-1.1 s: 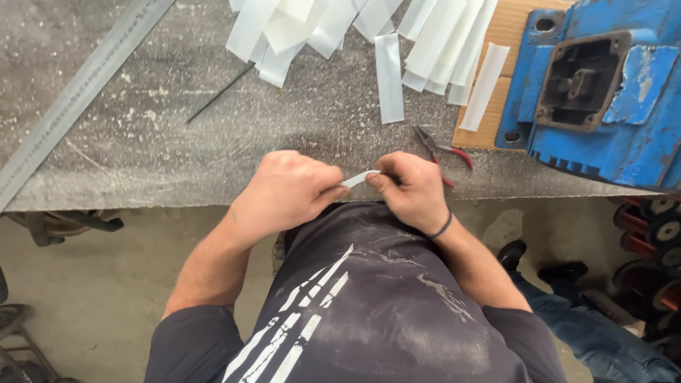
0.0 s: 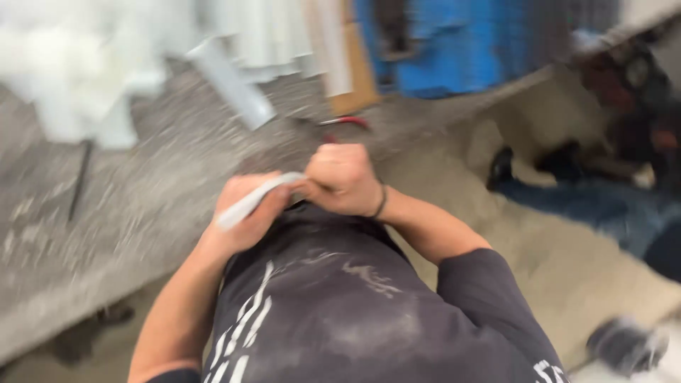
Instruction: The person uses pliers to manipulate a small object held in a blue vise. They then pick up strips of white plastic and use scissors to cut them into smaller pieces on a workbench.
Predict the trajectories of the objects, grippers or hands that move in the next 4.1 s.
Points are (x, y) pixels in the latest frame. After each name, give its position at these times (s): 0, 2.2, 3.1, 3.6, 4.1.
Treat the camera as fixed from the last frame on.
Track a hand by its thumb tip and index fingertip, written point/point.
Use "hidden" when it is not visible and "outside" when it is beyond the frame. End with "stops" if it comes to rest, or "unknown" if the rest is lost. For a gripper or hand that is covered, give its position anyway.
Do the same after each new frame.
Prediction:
brass-handled scissors: hidden hidden (417, 193) (283, 176) (284, 173)
white plastic strip: (255, 198) (246, 169) (244, 180) (200, 195) (209, 193)
left hand: (290, 193)/(293, 193) (269, 167)/(286, 169) (271, 173)/(280, 174) (220, 180)/(231, 176) (227, 181)/(235, 174)
right hand: (296, 182)/(319, 183) (618, 61)/(614, 72) (427, 242)/(414, 218) (300, 238)/(286, 190) (299, 236)/(290, 189)

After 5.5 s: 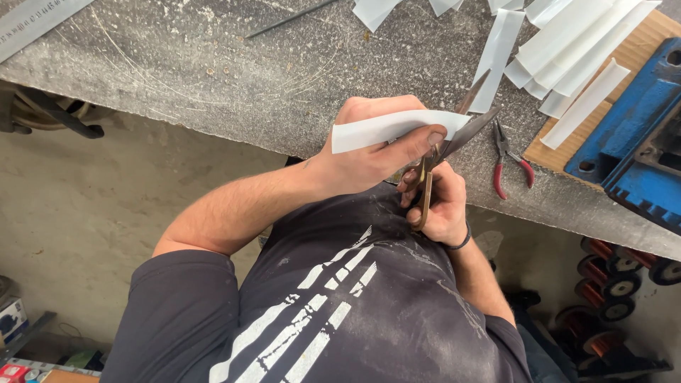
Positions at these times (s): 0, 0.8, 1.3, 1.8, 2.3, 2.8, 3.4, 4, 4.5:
brass-handled scissors: (436, 154) (439, 154) (436, 150) (430, 146) (426, 141) (450, 138) (494, 128) (540, 142) (499, 130)
white plastic strip: (399, 127) (395, 128) (390, 124) (385, 120) (380, 118) (278, 67) (263, 72) (231, 13) (231, 13)
left hand: (437, 133)/(435, 132) (436, 137)/(434, 139) (431, 133)/(430, 135) (422, 129)/(422, 132) (416, 126)/(415, 136) (311, 86)/(314, 103) (285, 145)/(276, 102) (474, 93)/(499, 88) (467, 91)/(496, 69)
right hand: (412, 216)/(413, 179) (414, 215)/(414, 178) (408, 207)/(411, 176) (394, 191)/(408, 172) (397, 187)/(405, 170) (428, 204)/(419, 163) (474, 201)/(452, 162) (501, 213)/(476, 169) (464, 180)/(474, 173)

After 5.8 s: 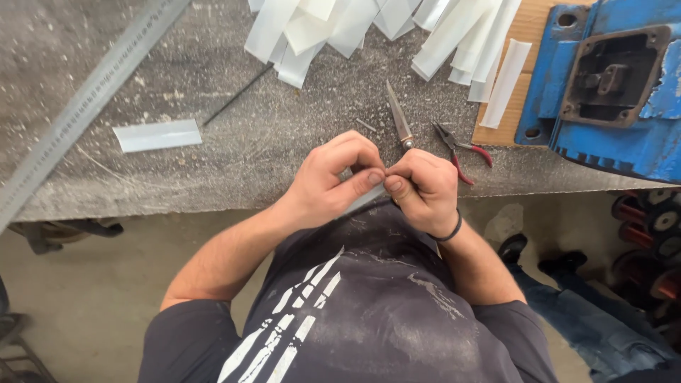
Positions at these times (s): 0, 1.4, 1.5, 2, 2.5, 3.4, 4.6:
brass-handled scissors: (405, 140) (421, 157) (420, 167) (443, 196) (400, 205) (394, 204) (392, 200)
white plastic strip: (364, 198) (360, 184) (360, 182) (363, 183) (354, 185) (341, 182) (323, 184)
left hand: (380, 175)/(376, 167) (369, 188)/(365, 183) (370, 187)/(366, 182) (368, 189)/(378, 182) (377, 191)/(378, 179) (374, 186)/(367, 180) (366, 185)/(359, 184)
right hand: (381, 180)/(390, 178) (414, 200)/(425, 186) (424, 208)/(434, 193) (450, 244)/(448, 235) (407, 262)/(405, 226) (403, 260)/(398, 223) (397, 255)/(399, 227)

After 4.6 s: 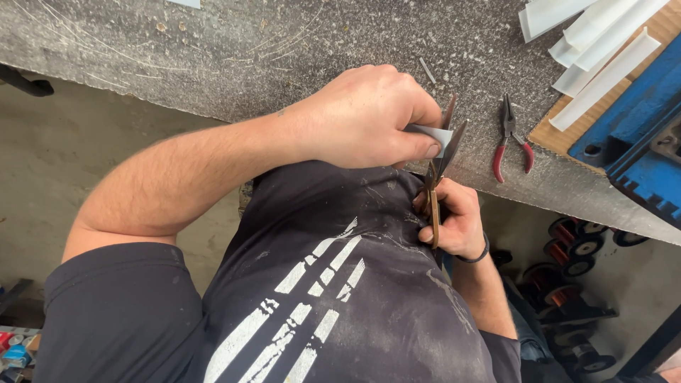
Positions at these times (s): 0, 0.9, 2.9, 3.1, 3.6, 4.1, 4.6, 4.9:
brass-handled scissors: (434, 172) (433, 169) hidden outside (432, 169) (482, 142) stops
white plastic strip: (428, 136) (423, 132) hidden hidden (143, 12) stops
white plastic strip: (604, 80) (604, 80) hidden hidden (591, 70) (391, 153) (390, 172) (380, 167)
left hand: (434, 148)/(420, 144) (432, 146)/(420, 146) (581, 122)/(601, 123) (570, 129)/(591, 132) outside (409, 163)/(409, 153) (414, 199)/(444, 156) (406, 188)/(418, 162)
right hand: (418, 236)/(422, 203) (413, 229)/(421, 201) outside outside (436, 216)/(450, 203) (454, 193)/(465, 161) (422, 182)/(436, 174) (412, 177)/(431, 176)

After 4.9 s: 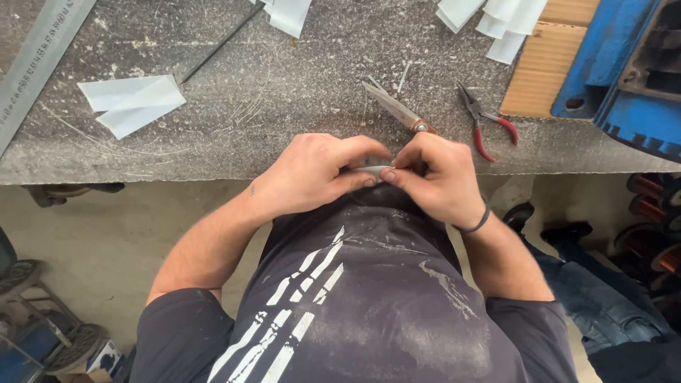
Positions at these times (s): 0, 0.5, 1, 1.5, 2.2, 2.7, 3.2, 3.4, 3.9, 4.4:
brass-handled scissors: (419, 127) (419, 127) (420, 132) (443, 200) (395, 192) stops
white plastic strip: (369, 171) (368, 172) (369, 151) (369, 161) (361, 166) (358, 167) (356, 166) (355, 167) (346, 175) (326, 193)
left hand: (374, 185)/(378, 159) (367, 178)/(354, 171) (367, 157)/(368, 149) (375, 165)/(364, 162) (369, 172)/(365, 164) (366, 175)/(366, 163) (366, 175)/(367, 164) (365, 175)/(366, 163) (362, 175)/(361, 173) (363, 176)/(351, 183)
right hand: (385, 173)/(402, 167) (438, 147)/(454, 144) (441, 178)/(447, 162) (476, 242)/(467, 230) (416, 253)/(417, 213) (422, 253)/(414, 215) (423, 252)/(414, 214) (422, 251)/(413, 213) (414, 249)/(414, 213) (415, 246)/(417, 216)

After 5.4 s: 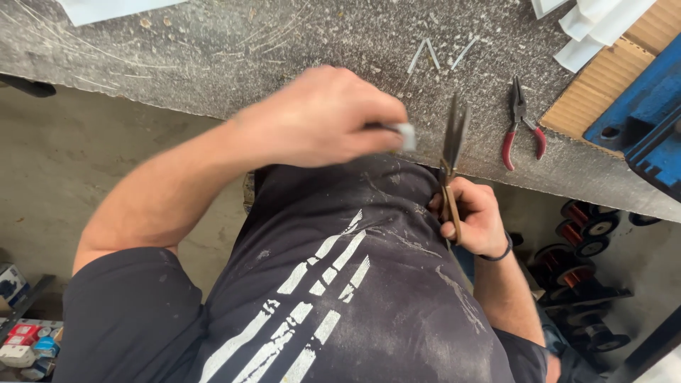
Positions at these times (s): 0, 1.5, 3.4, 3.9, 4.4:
brass-handled scissors: (447, 168) (508, 91) (572, 184) stops
white plastic strip: (392, 135) outside hidden hidden hidden
white plastic strip: hidden (427, 87) (411, 152) (448, 157) (418, 183)
left hand: (398, 139)/(388, 131) (386, 83)/(394, 68) unknown
right hand: (440, 230)/(440, 205) (472, 152)/(502, 134) (433, 150)/(445, 140) (463, 162)/(474, 152) (458, 170)/(449, 158)

